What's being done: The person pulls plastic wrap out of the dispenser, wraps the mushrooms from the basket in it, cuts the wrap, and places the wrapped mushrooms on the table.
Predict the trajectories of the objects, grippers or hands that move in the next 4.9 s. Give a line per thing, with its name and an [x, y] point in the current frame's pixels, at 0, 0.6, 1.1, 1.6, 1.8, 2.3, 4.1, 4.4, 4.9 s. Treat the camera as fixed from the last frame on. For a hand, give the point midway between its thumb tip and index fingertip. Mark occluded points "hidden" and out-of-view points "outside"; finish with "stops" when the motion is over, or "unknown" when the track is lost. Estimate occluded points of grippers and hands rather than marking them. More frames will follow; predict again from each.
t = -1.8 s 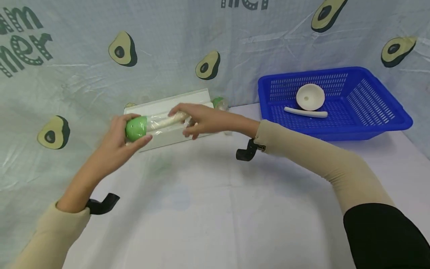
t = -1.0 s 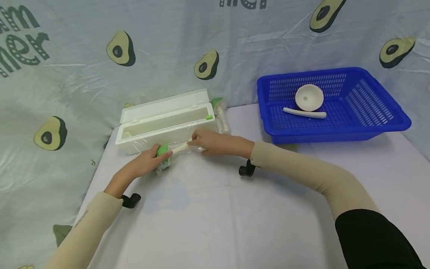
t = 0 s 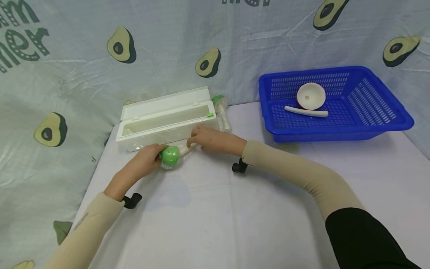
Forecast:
small green slide cutter: [210, 115] [210, 115] [210, 115] [210, 115] [210, 115] [210, 115] hidden [122, 135] [122, 135]
left hand: [161, 154] [172, 155] [132, 131] stops
right hand: [193, 149] [193, 152] [193, 151] [194, 150] [194, 126] [206, 116] [116, 138] [136, 140] [183, 127]

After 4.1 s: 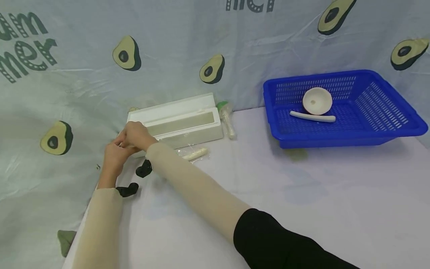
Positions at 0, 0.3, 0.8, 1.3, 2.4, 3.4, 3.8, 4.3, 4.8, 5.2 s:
green-capped toy mushroom in plastic wrap: [191, 156] [191, 156] [191, 156] [191, 156] [171, 166] [180, 160] [175, 160] [173, 160] [174, 161] [174, 164]
left hand: [134, 141] [134, 137] [144, 143] [157, 140] [164, 148] [169, 154] [158, 154] [150, 156] [156, 156] [160, 164]
right hand: [121, 145] [140, 146] [188, 132] [183, 141] [168, 162] [164, 155] stops

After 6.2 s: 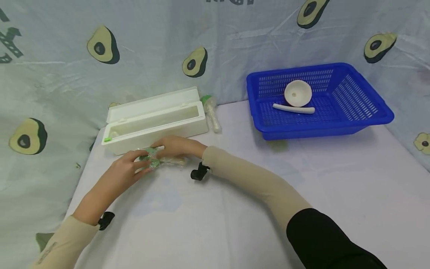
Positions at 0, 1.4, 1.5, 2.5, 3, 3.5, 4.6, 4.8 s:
green-capped toy mushroom in plastic wrap: [158, 158] [164, 155] [164, 154] [195, 128] [228, 106] [233, 112] [236, 125] [236, 125]
left hand: [149, 167] [161, 164] [161, 163] [191, 128] [219, 99] [223, 106] [161, 117] [164, 119]
right hand: [151, 152] [177, 167] [177, 167] [205, 138] [229, 127] [231, 136] [190, 113] [180, 114]

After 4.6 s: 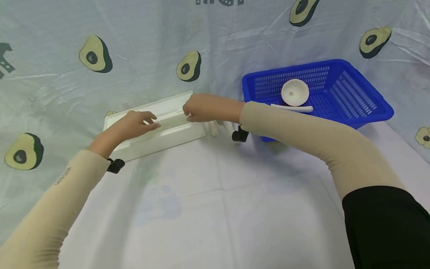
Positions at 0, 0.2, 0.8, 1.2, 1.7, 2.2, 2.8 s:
clear plastic wrap sheet: hidden hidden [169, 124] [153, 126] [146, 124] [138, 112] [126, 99]
right hand: [186, 118] [177, 119] [179, 119] [178, 117] [174, 112] [167, 94] [156, 72]

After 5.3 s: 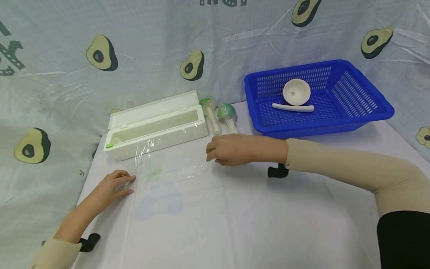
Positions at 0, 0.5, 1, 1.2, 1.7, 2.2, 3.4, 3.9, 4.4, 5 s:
red toy mushroom cap with white underside: [296, 92] [296, 92] [296, 92] [296, 92] [296, 92] [296, 91] [293, 86] [276, 77] [242, 83] [166, 138]
white toy mushroom stem: [293, 108] [293, 108] [293, 108] [293, 108] [287, 97] hidden hidden hidden hidden hidden
right hand: [211, 160] [268, 96] [287, 108] [288, 111] [288, 99] [302, 92] [298, 88] [285, 80] [251, 88] [170, 140]

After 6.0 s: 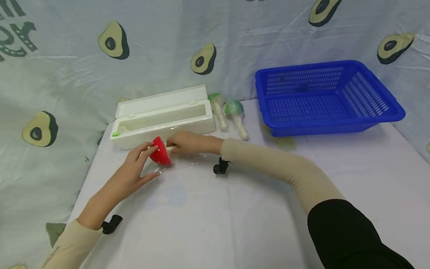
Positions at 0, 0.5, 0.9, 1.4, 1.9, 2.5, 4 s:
clear plastic wrap sheet: [177, 158] [177, 158] [177, 158] [173, 150] [170, 148] [170, 145] [176, 131]
red toy mushroom cap with white underside: [160, 152] [160, 152] [160, 150] [160, 172] [163, 162] [165, 160] [159, 142]
white toy mushroom stem: [171, 148] [169, 148] [175, 143] [177, 169] [179, 157] [181, 157] [182, 137]
left hand: [154, 162] [153, 155] [146, 158] [148, 176] [153, 179] [156, 172] [137, 161]
right hand: [165, 152] [161, 152] [179, 146] [203, 153] [206, 152] [209, 164] [209, 134]

